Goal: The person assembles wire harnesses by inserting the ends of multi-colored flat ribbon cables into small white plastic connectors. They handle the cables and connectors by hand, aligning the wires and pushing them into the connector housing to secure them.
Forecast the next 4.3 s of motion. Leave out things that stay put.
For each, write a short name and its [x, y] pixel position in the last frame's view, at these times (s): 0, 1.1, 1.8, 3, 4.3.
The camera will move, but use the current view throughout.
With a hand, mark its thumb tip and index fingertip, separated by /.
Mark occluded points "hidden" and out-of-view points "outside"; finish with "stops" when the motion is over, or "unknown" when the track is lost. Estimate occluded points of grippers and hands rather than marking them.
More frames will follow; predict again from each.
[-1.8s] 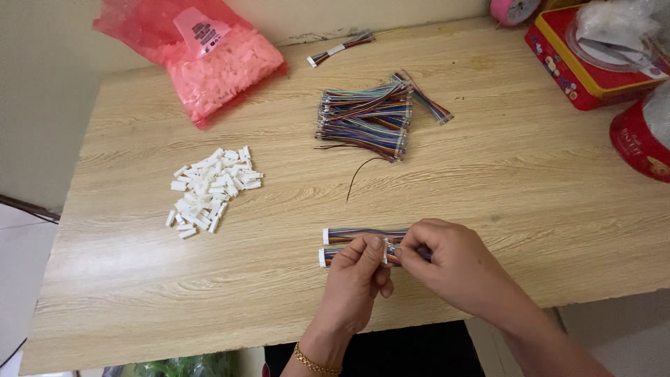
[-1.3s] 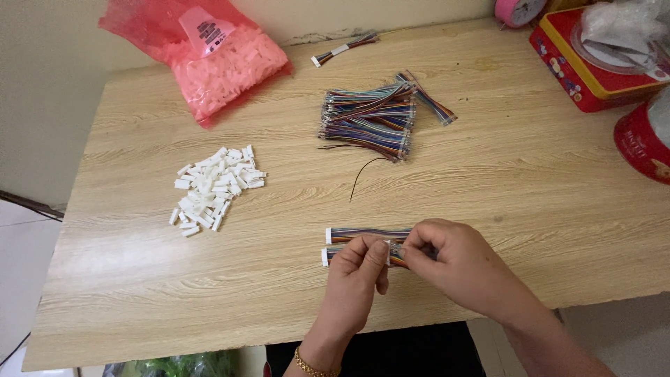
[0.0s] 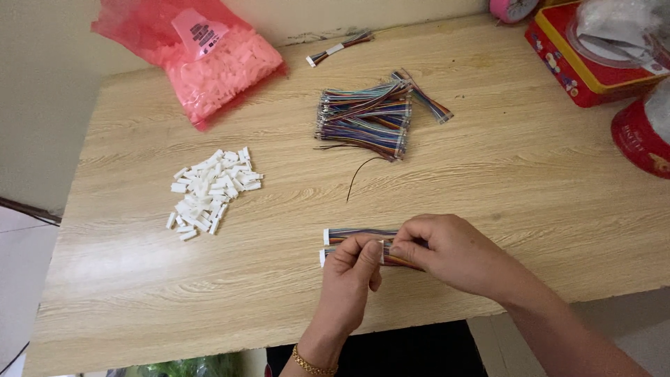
multi-colored ribbon cable: [403, 254] [386, 239] [382, 237] [374, 242] [374, 242]
small white plastic connector: [381, 251] [334, 237] hidden [328, 247] [328, 247]
multi-colored ribbon cable: [424, 96] [424, 96] [451, 85] [355, 230] [363, 227]
left hand: [376, 244]/[384, 249] [336, 234]/[332, 226] [348, 249]/[342, 235] [392, 239]/[402, 236] [373, 229]/[382, 244]
right hand: [395, 252]/[400, 250] [419, 161]/[425, 158] [469, 100]/[473, 112] [413, 253]/[404, 256] [420, 248]/[410, 257]

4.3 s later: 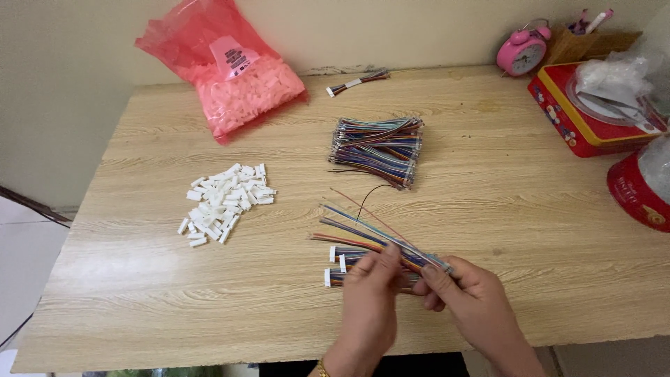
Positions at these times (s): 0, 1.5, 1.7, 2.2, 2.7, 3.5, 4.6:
multi-colored ribbon cable: [385, 243] [424, 267] [427, 267] [436, 267] [440, 269] [420, 263] [399, 254]
left hand: [387, 248]/[395, 263] [396, 262]/[401, 253] [396, 262]/[403, 255] [390, 267]/[398, 264] [395, 271]/[404, 272] [369, 261]/[384, 266] [329, 246]/[333, 238]
right hand: [431, 270]/[420, 278] [407, 276]/[397, 269] [407, 277]/[399, 273] [409, 283]/[407, 283] [411, 284]/[406, 283] [395, 272]/[394, 280] [379, 266]/[382, 276]

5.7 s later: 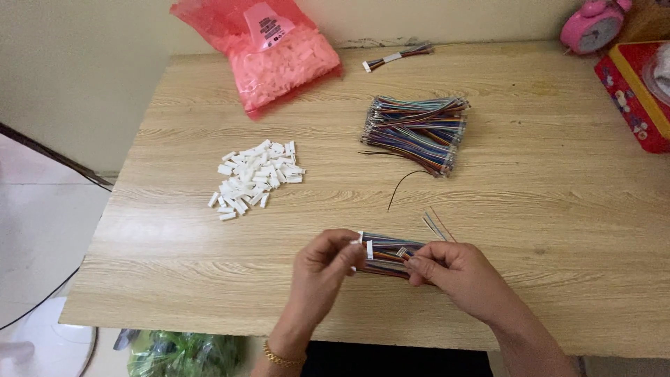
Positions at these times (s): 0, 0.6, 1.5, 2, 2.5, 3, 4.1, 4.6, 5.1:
multi-colored ribbon cable: [444, 253] [447, 254] [455, 257] [465, 268] [471, 269] [475, 271] [481, 273] stops
small white plastic connector: [356, 244] [388, 250] [383, 246] [391, 253] [393, 256] [397, 258] [403, 261] stops
left hand: [356, 247]/[360, 241] [390, 262]/[393, 237] [380, 251]/[387, 230] [387, 257]/[395, 234] [391, 261]/[397, 240] [397, 265]/[402, 243] [402, 270]/[407, 246] stops
right hand: [414, 261]/[410, 271] [415, 263]/[414, 275] [417, 266]/[419, 277] [410, 266]/[419, 277] [412, 271]/[423, 272] [419, 272]/[423, 272] [423, 276]/[427, 276] stops

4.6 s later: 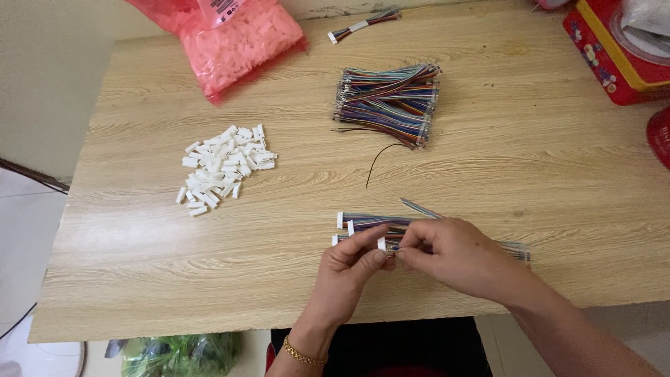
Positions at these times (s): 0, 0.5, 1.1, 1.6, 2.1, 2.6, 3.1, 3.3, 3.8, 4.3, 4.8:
left hand: [383, 254]/[386, 229] [382, 256]/[385, 232] [381, 251]/[390, 248] [379, 249]/[388, 247] [380, 249]/[388, 249] [385, 253]/[392, 252] [386, 250]/[394, 250] [385, 250]/[393, 250] [390, 256]/[395, 253] stops

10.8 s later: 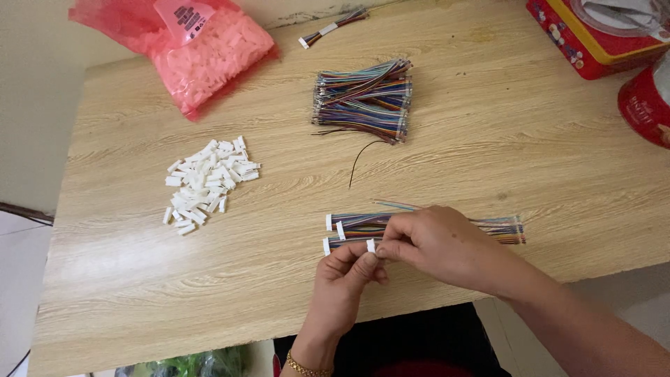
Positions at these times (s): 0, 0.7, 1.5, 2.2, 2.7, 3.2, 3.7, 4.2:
multi-colored ribbon cable: [449, 238] [448, 237] [447, 240] [438, 241] [436, 251] [434, 247] [383, 241] [367, 238]
small white plastic connector: [371, 246] [370, 244] [373, 246] [366, 240] [367, 251] [362, 251] [321, 238] [300, 235]
left hand: [372, 256]/[381, 253] [374, 253]/[381, 254] [376, 255]/[384, 254] [365, 246]/[370, 242] [366, 259]/[371, 256] [364, 258]/[368, 259] [320, 244]/[327, 239] [297, 243]/[301, 232]
right hand: [381, 251]/[390, 245] [382, 250]/[391, 245] [391, 261]/[400, 260] [381, 255]/[392, 258] [377, 265]/[383, 268] [373, 260]/[380, 259] [412, 221]/[396, 201] [398, 228]/[403, 232]

